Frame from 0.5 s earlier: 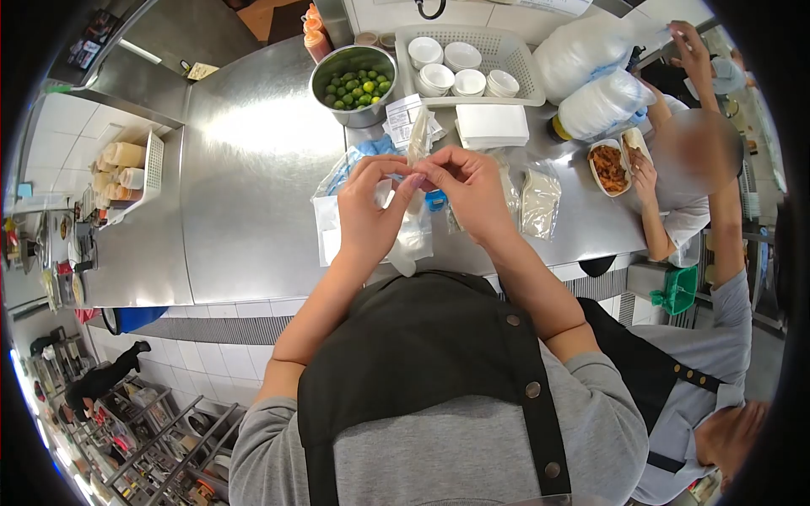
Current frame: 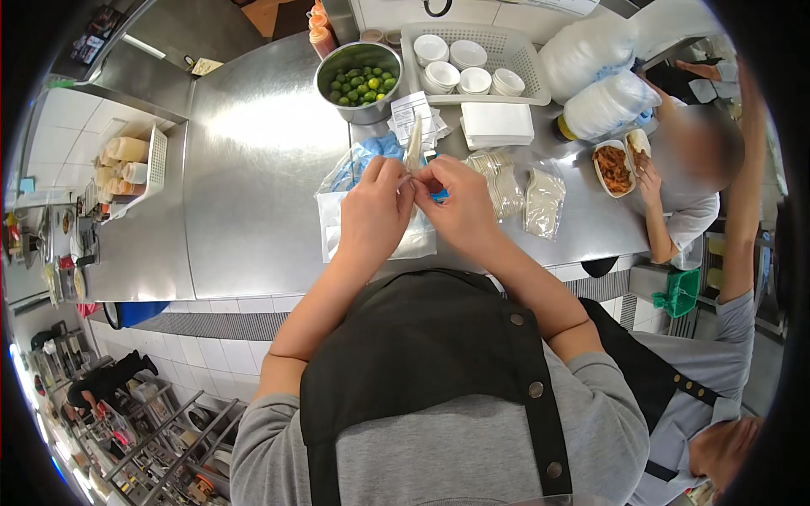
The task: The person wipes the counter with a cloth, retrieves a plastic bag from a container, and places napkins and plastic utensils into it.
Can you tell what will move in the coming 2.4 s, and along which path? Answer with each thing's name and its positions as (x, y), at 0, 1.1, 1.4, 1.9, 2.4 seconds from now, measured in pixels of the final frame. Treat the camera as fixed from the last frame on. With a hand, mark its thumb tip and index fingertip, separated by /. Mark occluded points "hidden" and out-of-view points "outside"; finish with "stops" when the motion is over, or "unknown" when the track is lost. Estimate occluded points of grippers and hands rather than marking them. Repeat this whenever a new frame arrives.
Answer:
clear bag of plastic utensils: (414, 149) (420, 178) (414, 182) (374, 212) (383, 240)
left hand: (407, 183)/(401, 178) (408, 177)/(395, 182) (404, 183)/(392, 191) (355, 208)/(347, 201) (372, 238)/(357, 233)
right hand: (419, 190)/(425, 185) (448, 131)/(462, 132) (431, 156)/(441, 152) (457, 122)/(458, 125) (408, 215)/(394, 198)

